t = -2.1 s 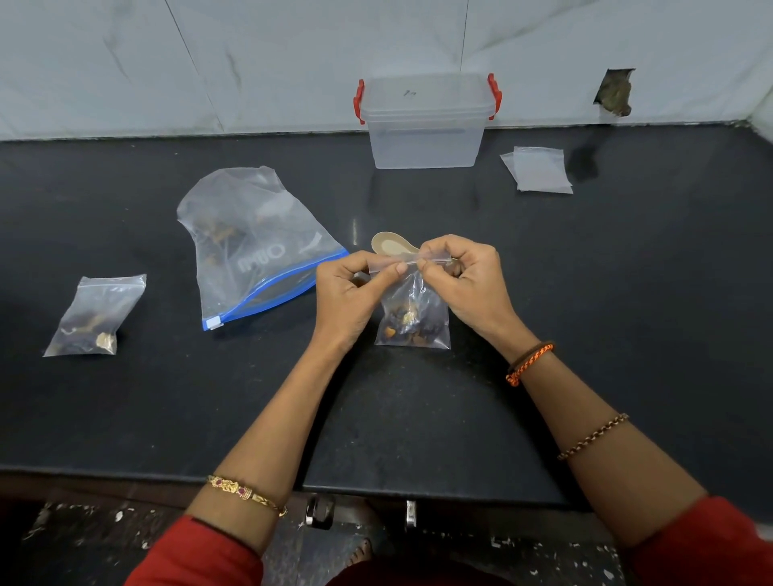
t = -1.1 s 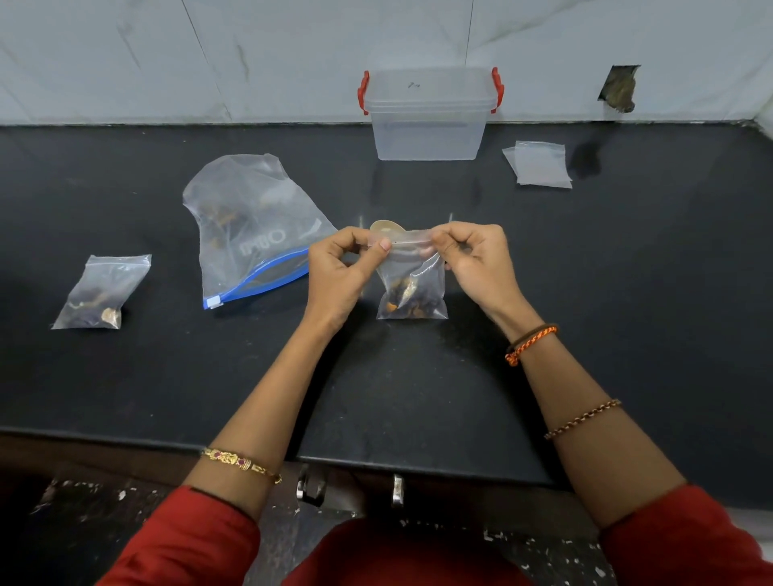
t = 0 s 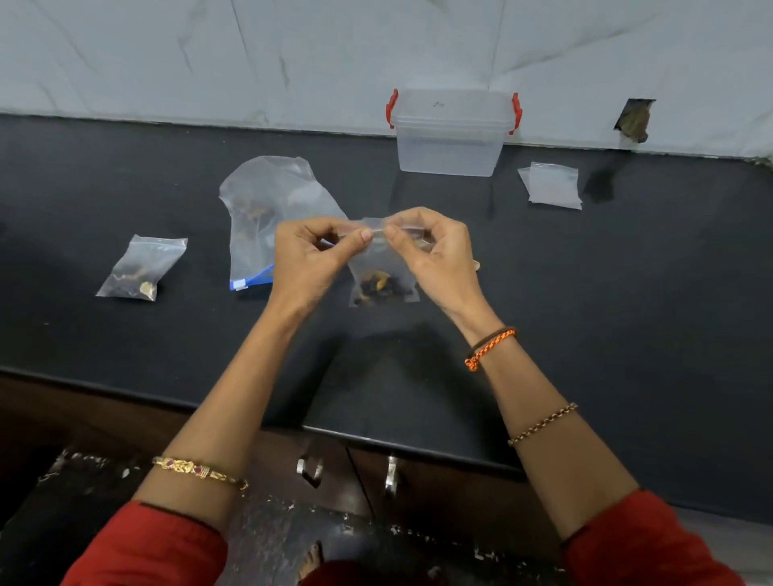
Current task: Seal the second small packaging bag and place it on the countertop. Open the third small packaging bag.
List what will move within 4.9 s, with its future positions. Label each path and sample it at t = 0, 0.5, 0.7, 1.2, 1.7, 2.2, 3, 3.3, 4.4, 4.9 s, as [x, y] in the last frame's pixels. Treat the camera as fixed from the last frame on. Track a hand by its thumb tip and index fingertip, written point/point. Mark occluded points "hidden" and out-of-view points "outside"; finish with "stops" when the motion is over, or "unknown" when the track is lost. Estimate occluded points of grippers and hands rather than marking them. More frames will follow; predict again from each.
small clear zip bag: [383, 266] [96, 254] [55, 254] [113, 267] [107, 264] stops
small clear zip bag: [554, 185] [554, 185] [554, 185] [554, 185] [554, 185] [554, 185] [552, 193] [555, 164] [398, 240] [399, 240]
left hand: [369, 230]/[368, 210] [80, 204]/[80, 206] [54, 201]/[60, 207] [116, 221]/[124, 218] [172, 159]/[177, 157] [456, 171]/[458, 164] [532, 184]/[531, 169] [542, 133]/[547, 149] [414, 277]/[401, 193] [412, 282]/[412, 202]
right hand: [384, 228]/[381, 226] [116, 236]/[112, 242] [81, 241]/[70, 240] [124, 239]/[146, 256] [208, 163]/[204, 194] [522, 175]/[517, 179] [583, 178]/[582, 177] [580, 147]/[592, 138] [389, 221]/[403, 216] [400, 237]/[416, 216]

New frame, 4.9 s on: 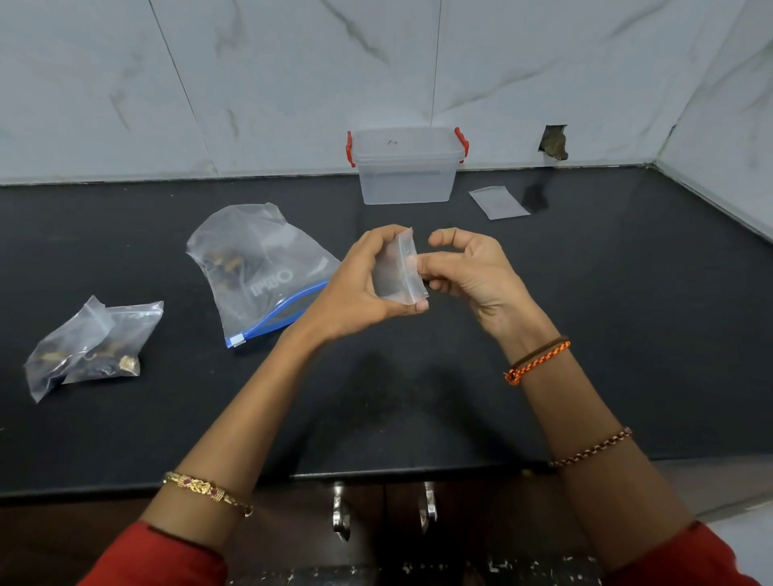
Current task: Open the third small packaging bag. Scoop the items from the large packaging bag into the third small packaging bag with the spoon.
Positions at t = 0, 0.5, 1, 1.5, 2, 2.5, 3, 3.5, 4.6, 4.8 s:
small clear zip bag: [399, 269] [399, 260] [380, 269] [331, 281] [270, 306] [246, 285] [219, 288] [195, 256] [233, 194] [226, 222]
large bag with blue zipper: [256, 271] [256, 271] [256, 271] [256, 271] [256, 271] [269, 253] [251, 255] [261, 269] [276, 262] [272, 260]
wooden spoon: [415, 271] [415, 271] [415, 271] [415, 271] [414, 278] [339, 286] [296, 283] [291, 291] [292, 276] [294, 274]
left hand: [432, 306]/[411, 233] [439, 293]/[433, 243] [414, 317]/[411, 252] [355, 308]/[334, 261] [278, 310]/[263, 288] [260, 290]/[246, 273] [247, 288]/[231, 274] [225, 265]/[208, 263] [233, 202]/[220, 206] [234, 233]/[220, 230]
right hand: [410, 266]/[425, 245] [414, 257]/[401, 254] [368, 289]/[368, 270] [420, 256]/[410, 245] [435, 273]/[431, 272] [369, 288]/[350, 274] [320, 287]/[304, 278] [307, 297]/[313, 314] [303, 291]/[311, 311] [305, 287]/[311, 308]

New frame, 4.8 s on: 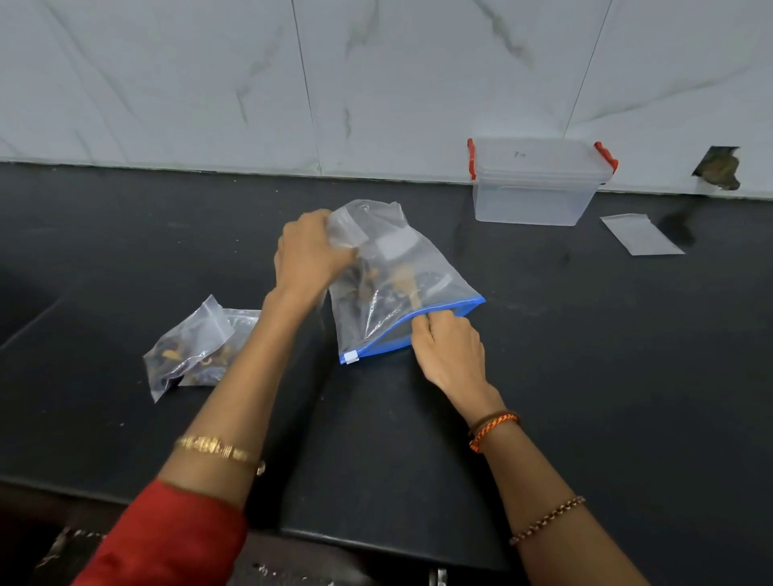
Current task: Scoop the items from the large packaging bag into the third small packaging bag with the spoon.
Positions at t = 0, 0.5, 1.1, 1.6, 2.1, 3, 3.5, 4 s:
small clear zip bag: [345, 231] [343, 307] [326, 302] [323, 299] [335, 302] [375, 335] [411, 344] [414, 347]
large bag with blue zipper: [393, 280] [387, 271] [396, 271] [399, 272] [409, 275] [412, 294] stops
wooden spoon: [414, 298] [437, 307] [374, 327] [409, 316] [385, 313] [484, 341] [497, 307] [440, 338]
left hand: [356, 245]/[341, 241] [361, 306]/[352, 296] [367, 304]/[356, 295] [359, 295]/[348, 288] [374, 298]/[362, 292] [406, 343]/[387, 308] [465, 360]/[421, 311] [456, 358]/[436, 334]
right hand: [425, 314]/[434, 342] [447, 307]/[451, 346] [377, 328]/[382, 361] [427, 313]/[417, 340] [403, 308]/[386, 322] [534, 321]/[523, 325] [548, 269]/[532, 280] [438, 314]/[423, 322]

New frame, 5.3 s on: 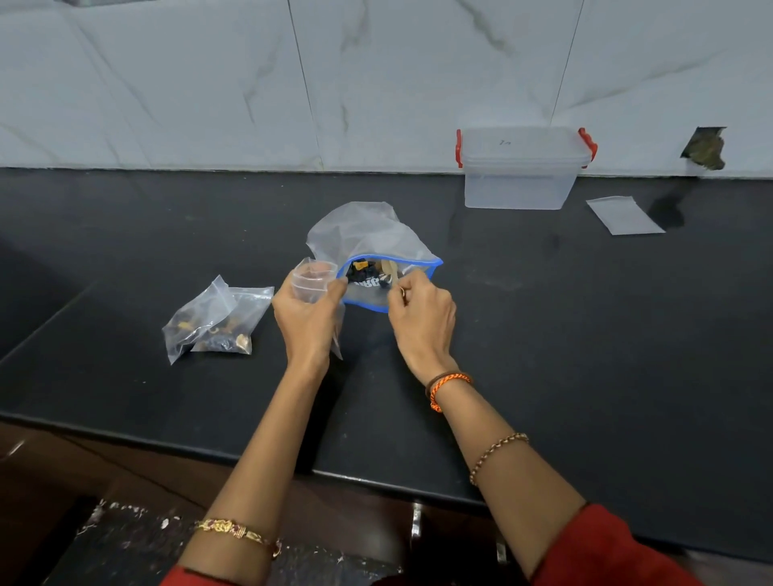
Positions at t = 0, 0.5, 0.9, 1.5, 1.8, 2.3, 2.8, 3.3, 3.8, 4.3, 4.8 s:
small clear zip bag: [313, 285] [288, 281] [293, 288] [307, 288] [314, 288] [328, 294] [354, 297] [367, 307] [361, 295] [343, 293] [353, 298]
large bag with blue zipper: [371, 249] [348, 255] [350, 260] [351, 262] [350, 262] [338, 262] stops
wooden spoon: [394, 278] [357, 299] [376, 297] [401, 300] [412, 305] [439, 305] [444, 278] [414, 287] [385, 286] [432, 248] [446, 303]
left hand: [343, 278]/[331, 270] [325, 276]/[310, 270] [328, 277]/[310, 271] [337, 280]/[321, 275] [342, 282]/[329, 277] [350, 297]/[345, 286] [379, 304]/[368, 274] [392, 320]/[384, 287] [389, 310]/[374, 277] [374, 305]/[358, 279] [351, 301]/[344, 280]
right hand: [403, 279]/[402, 285] [373, 302]/[364, 303] [396, 300]/[391, 303] [429, 299]/[427, 301] [449, 300]/[444, 303] [480, 294]/[474, 297] [494, 261]/[488, 263] [444, 262]/[441, 269] [395, 262]/[390, 261] [481, 234]/[475, 231] [486, 291]/[483, 295]

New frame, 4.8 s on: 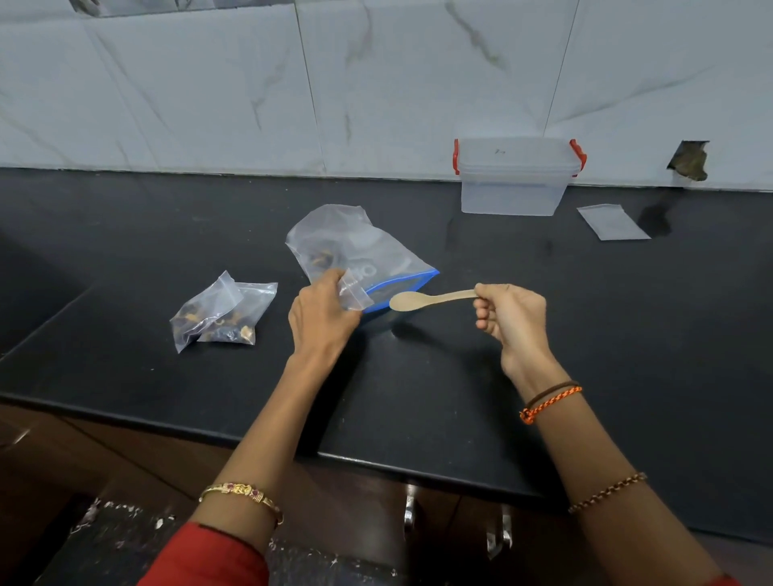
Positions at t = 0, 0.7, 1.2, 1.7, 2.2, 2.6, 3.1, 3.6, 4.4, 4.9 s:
small clear zip bag: [353, 294] [296, 287] [285, 288] [316, 296] [360, 309] [358, 306] [335, 296] [335, 312] [293, 293] [294, 285]
large bag with blue zipper: [354, 254] [350, 252] [338, 252] [339, 257] [339, 257] [339, 257] [339, 257] [339, 257] [351, 254] [352, 252]
wooden spoon: [441, 298] [346, 301] [365, 295] [424, 297] [413, 277] [396, 292] [440, 273] [424, 299] [370, 297] [338, 292]
left hand: [351, 296]/[345, 277] [327, 279]/[315, 277] [314, 282]/[299, 275] [343, 296]/[328, 284] [384, 309]/[366, 278] [389, 315]/[370, 282] [357, 305]/[344, 275] [343, 308]/[345, 311] [317, 288]/[315, 291] [326, 282]/[317, 278]
right hand: [478, 287]/[475, 291] [350, 305]/[355, 320] [383, 296]/[386, 300] [458, 289]/[473, 291] [447, 259]/[462, 261] [410, 274]/[420, 277] [474, 261]/[492, 268] [446, 294]/[454, 301] [381, 292]/[383, 300] [342, 291]/[341, 311]

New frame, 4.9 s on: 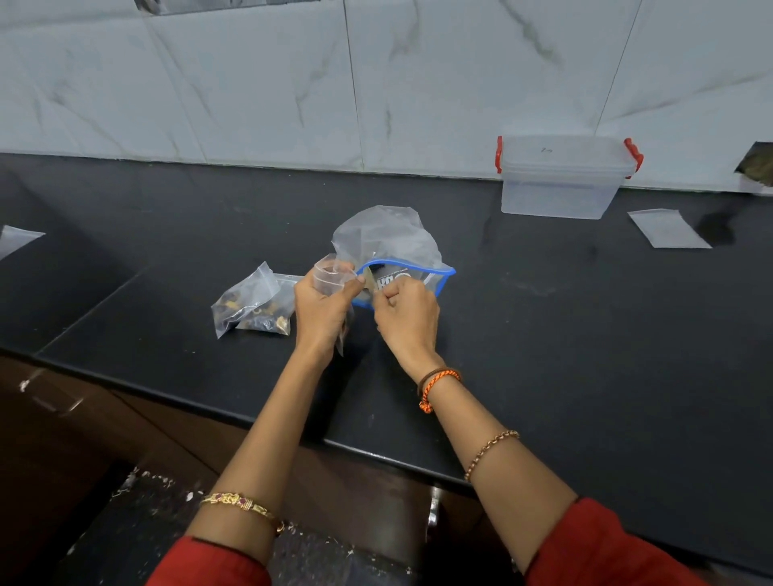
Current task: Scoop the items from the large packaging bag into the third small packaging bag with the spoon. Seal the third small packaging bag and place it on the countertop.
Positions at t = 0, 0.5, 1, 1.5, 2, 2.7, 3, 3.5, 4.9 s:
small clear zip bag: [331, 279] [327, 287] [343, 292] [400, 293] [413, 296] [423, 285] [444, 283] [483, 299] [527, 344]
large bag with blue zipper: [390, 249] [382, 254] [388, 260] stops
wooden spoon: [373, 289] [389, 291] [414, 295] [504, 261] [445, 301] [541, 293] [538, 295] [521, 288] [521, 288]
left hand: [362, 277]/[354, 273] [361, 282]/[350, 277] [375, 290]/[361, 282] [413, 309]/[412, 271] [433, 314]/[431, 272] [451, 282]/[436, 250] [479, 272]/[449, 246] [531, 285]/[480, 261] [525, 301]/[525, 303]
right hand: [377, 287]/[375, 307] [401, 290]/[396, 299] [435, 297]/[434, 304] [554, 246]/[584, 259] [454, 292]/[463, 301] [569, 295]/[569, 305] [564, 296]/[557, 307] [522, 307]/[518, 299] [530, 308]/[531, 305]

